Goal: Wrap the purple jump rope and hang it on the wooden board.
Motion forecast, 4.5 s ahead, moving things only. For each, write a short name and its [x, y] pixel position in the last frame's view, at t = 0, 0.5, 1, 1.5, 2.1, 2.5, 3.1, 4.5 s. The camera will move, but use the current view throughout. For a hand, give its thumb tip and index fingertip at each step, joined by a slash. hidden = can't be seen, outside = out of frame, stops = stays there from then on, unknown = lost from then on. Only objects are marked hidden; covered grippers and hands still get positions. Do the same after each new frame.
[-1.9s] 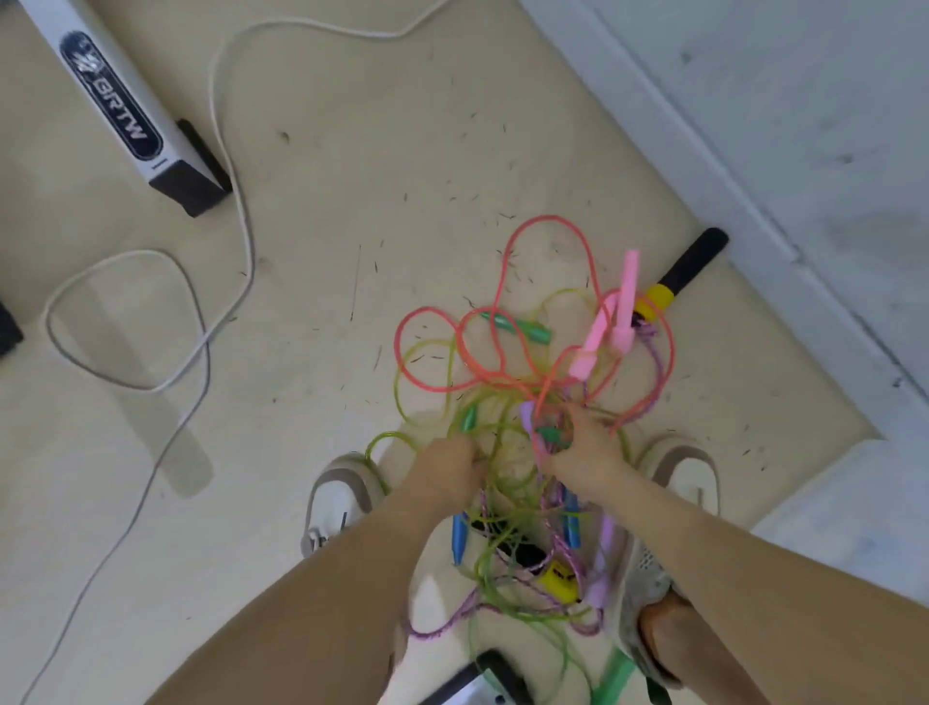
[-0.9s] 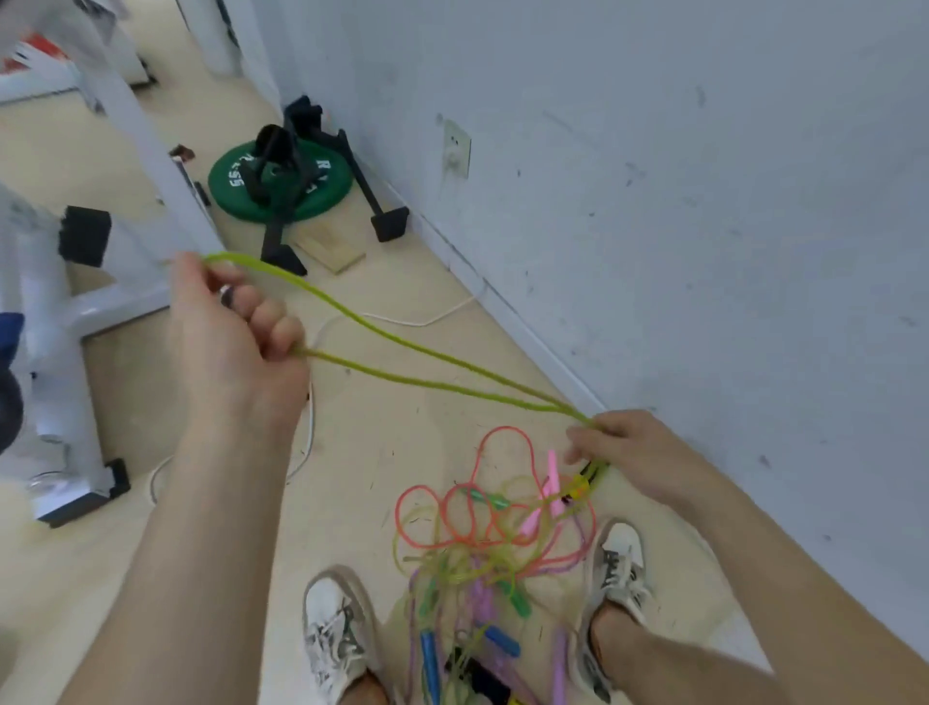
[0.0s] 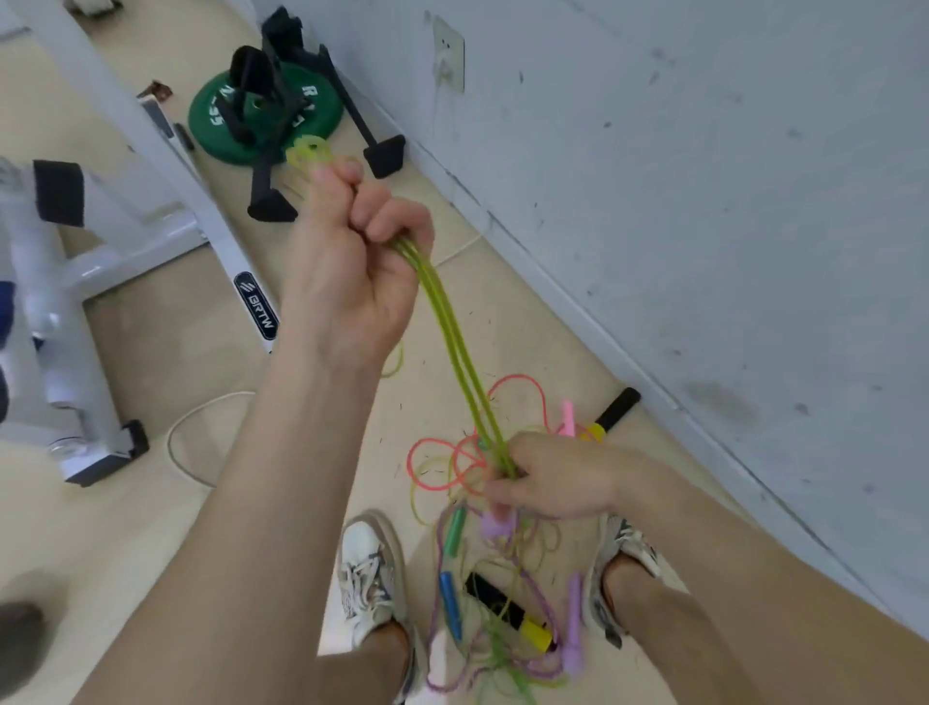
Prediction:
jump rope with purple handles and yellow-green cord: [457, 363] [580, 390] [524, 341] [568, 390] [502, 388] [545, 370] [546, 363] [523, 368]
left hand: [325, 159]/[357, 174] [569, 406]/[543, 434] [421, 225]/[444, 248] [504, 424]/[532, 405] [452, 193]/[486, 218] [557, 372]/[548, 374] [500, 319]/[501, 303] [486, 278]/[492, 321]
right hand: [478, 479]/[493, 511] [648, 261]/[629, 287] [517, 366]/[525, 375] [594, 270]/[593, 281] [474, 420]/[479, 426] [549, 293]/[536, 324] [563, 282]/[551, 322] [508, 358]/[470, 380]

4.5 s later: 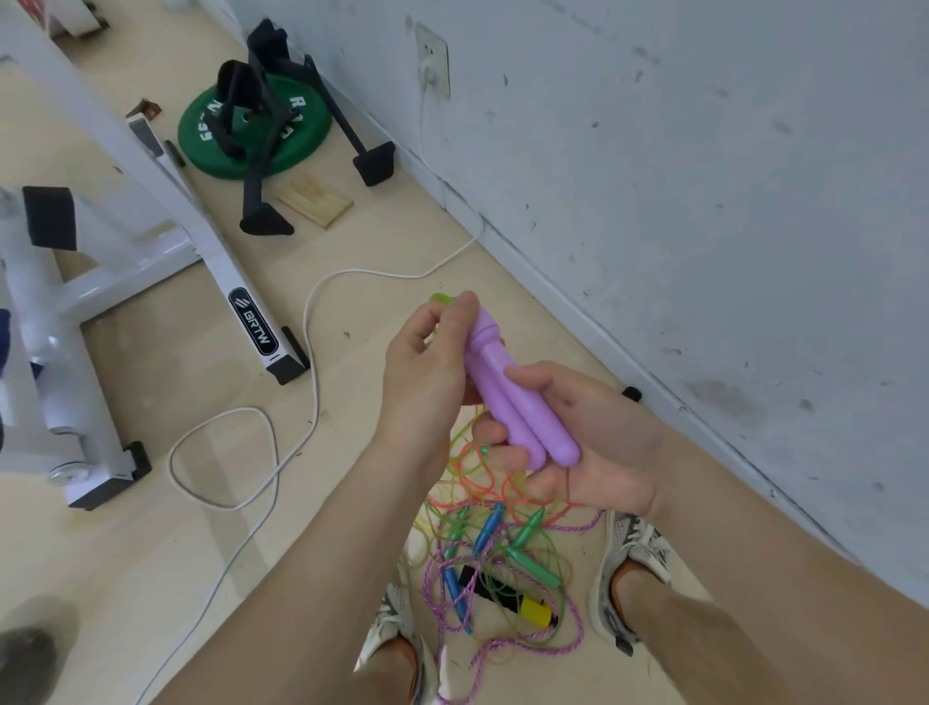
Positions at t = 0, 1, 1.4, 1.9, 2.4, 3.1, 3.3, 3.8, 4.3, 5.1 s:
jump rope with purple handles and yellow-green cord: [511, 390] [496, 363] [538, 343] [496, 462] [478, 432] [561, 330] [554, 342] [507, 461] [488, 533] [562, 343]
left hand: [472, 295]/[481, 337] [416, 267]/[480, 314] [498, 396]/[504, 387] [517, 429]/[511, 420] [500, 436]/[486, 438] [532, 392]/[520, 406] [537, 376]/[516, 389] [541, 420]/[530, 417] [554, 464]/[527, 474] [550, 377]/[537, 385]
right hand: [496, 378]/[460, 399] [491, 393]/[501, 425] [541, 379]/[558, 403] [480, 480]/[554, 486] [506, 468]/[530, 507] [559, 364]/[596, 395] [551, 377]/[562, 409] [501, 509]/[545, 487] [501, 550]/[566, 570] [584, 295]/[575, 395]

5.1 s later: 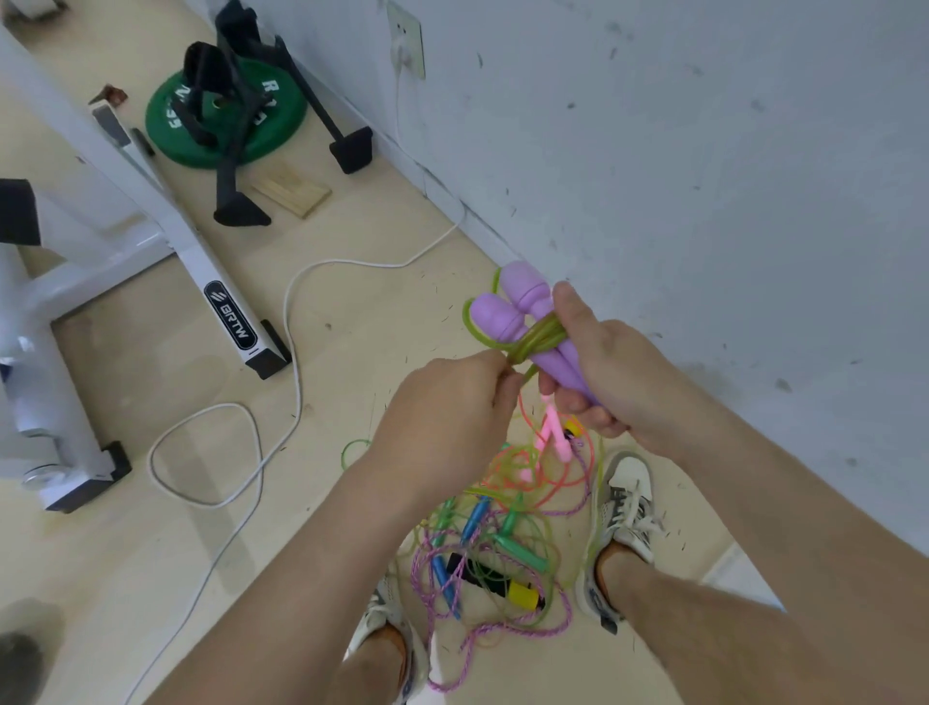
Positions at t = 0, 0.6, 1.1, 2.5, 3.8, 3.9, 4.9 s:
jump rope with purple handles and yellow-green cord: [534, 330] [522, 424] [495, 480] [513, 345] [481, 355] [499, 336] [471, 500]
left hand: [522, 364]/[512, 373] [526, 398]/[520, 369] [528, 451]/[521, 437] [499, 402]/[488, 405] [478, 394]/[495, 415] [506, 375]/[527, 409] [519, 425]/[508, 418]
right hand: [555, 280]/[549, 382] [505, 352]/[529, 484] [532, 467]/[557, 468] [538, 361]/[567, 344] [557, 280]/[564, 341] [579, 272]/[585, 332] [475, 359]/[500, 430]

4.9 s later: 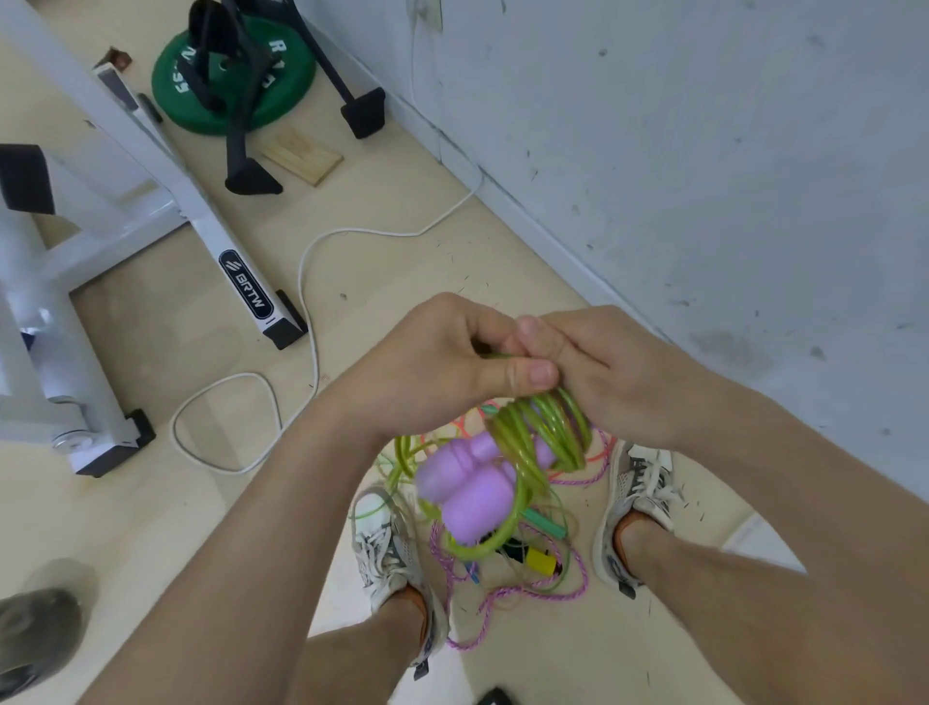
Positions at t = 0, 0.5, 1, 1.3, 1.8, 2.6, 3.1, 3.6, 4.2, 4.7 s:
jump rope with purple handles and yellow-green cord: [508, 458] [542, 292] [579, 325] [552, 409] [541, 412] [574, 334] [532, 410] [566, 323] [582, 307] [588, 308]
left hand: [559, 381]/[545, 376] [528, 335]/[536, 371] [560, 433]/[556, 425] [581, 382]/[557, 380] [556, 334]/[522, 386] [566, 418]/[557, 418] [527, 379]/[522, 393] [580, 363]/[524, 358] [572, 328]/[543, 333] [562, 336]/[557, 367]
right hand: [514, 313]/[538, 387] [613, 232]/[615, 292] [649, 238]/[657, 297] [555, 296]/[590, 339] [556, 281]/[605, 330] [634, 243]/[649, 289] [545, 289]/[594, 335] [529, 294]/[524, 324] [551, 260]/[547, 274] [539, 290]/[551, 282]

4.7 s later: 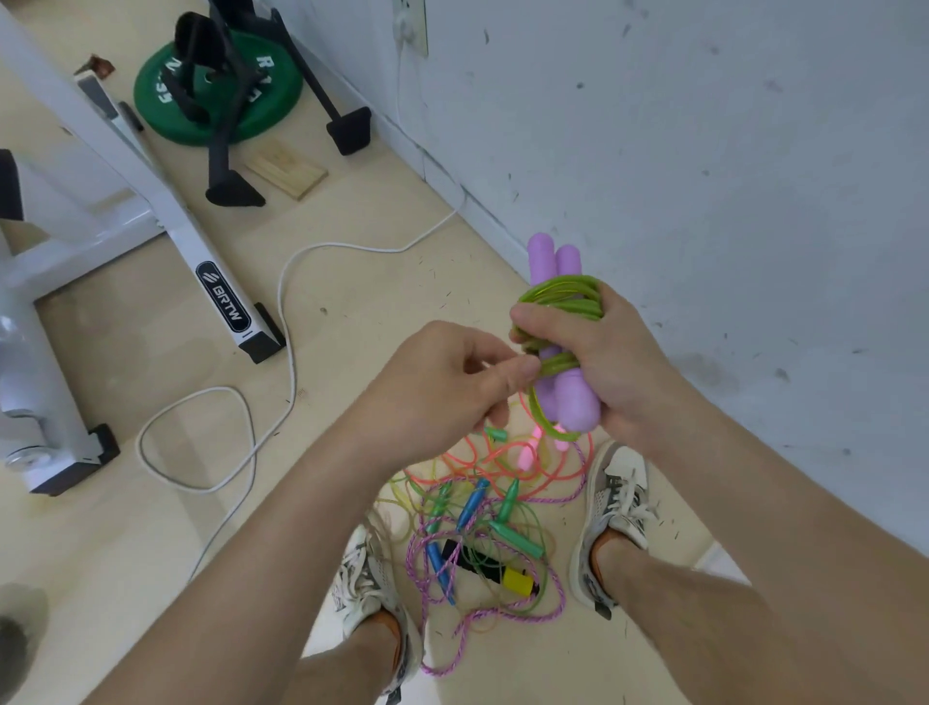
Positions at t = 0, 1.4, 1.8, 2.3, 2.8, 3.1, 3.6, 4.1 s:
jump rope with purple handles and yellow-green cord: [560, 331] [565, 352] [566, 353] [554, 374] [601, 320] [620, 328] [603, 341] [562, 354]
left hand: [535, 358]/[530, 389] [561, 400]/[571, 371] [553, 371]/[562, 350] [550, 386]/[547, 388] [593, 380]/[572, 369] [612, 443]/[579, 453] [628, 415]/[582, 437] [536, 310]/[504, 351]
right hand: [513, 312]/[525, 304] [519, 299]/[529, 276] [539, 296]/[550, 293] [521, 311]/[521, 315] [594, 266]/[587, 279] [618, 260]/[615, 269] [568, 287]/[568, 324] [554, 284]/[535, 314]

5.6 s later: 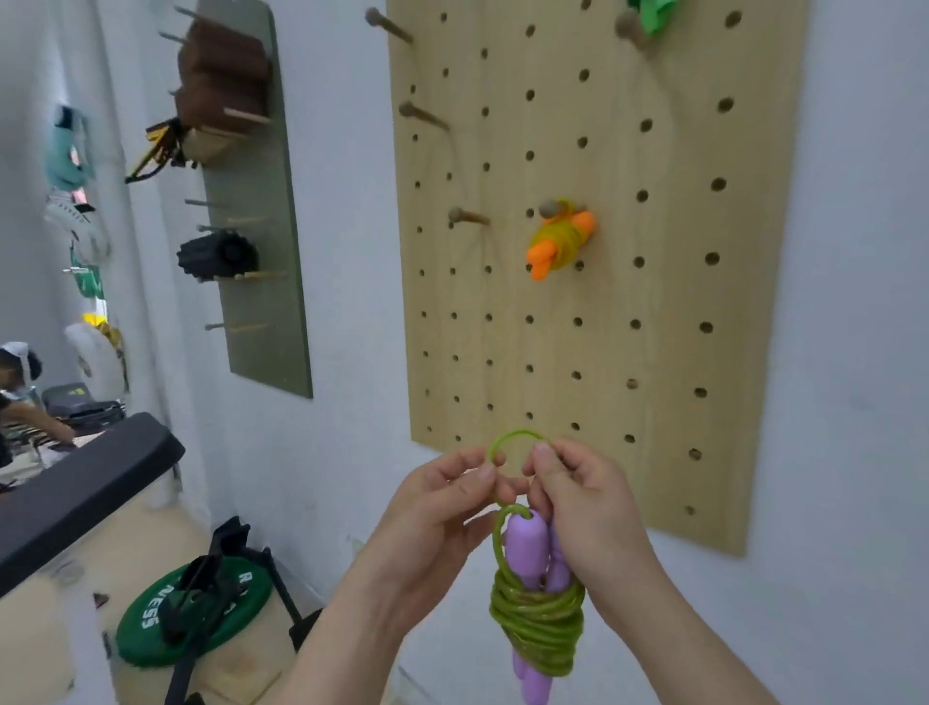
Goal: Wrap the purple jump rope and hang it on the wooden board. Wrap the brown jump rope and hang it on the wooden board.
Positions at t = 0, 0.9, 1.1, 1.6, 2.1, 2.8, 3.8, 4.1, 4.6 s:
jump rope with purple handles and yellow-green cord: [534, 589] [435, 257] [454, 259] [459, 255] hidden hidden hidden hidden hidden
left hand: [504, 470]/[513, 470] [444, 211]/[451, 208] [460, 217]/[466, 209] [439, 274]/[452, 266] [356, 692]/[394, 667] outside outside outside outside
right hand: [535, 448]/[529, 486] [459, 221]/[447, 227] [484, 225]/[472, 230] [476, 281]/[480, 263] [423, 659]/[412, 667] outside outside outside outside

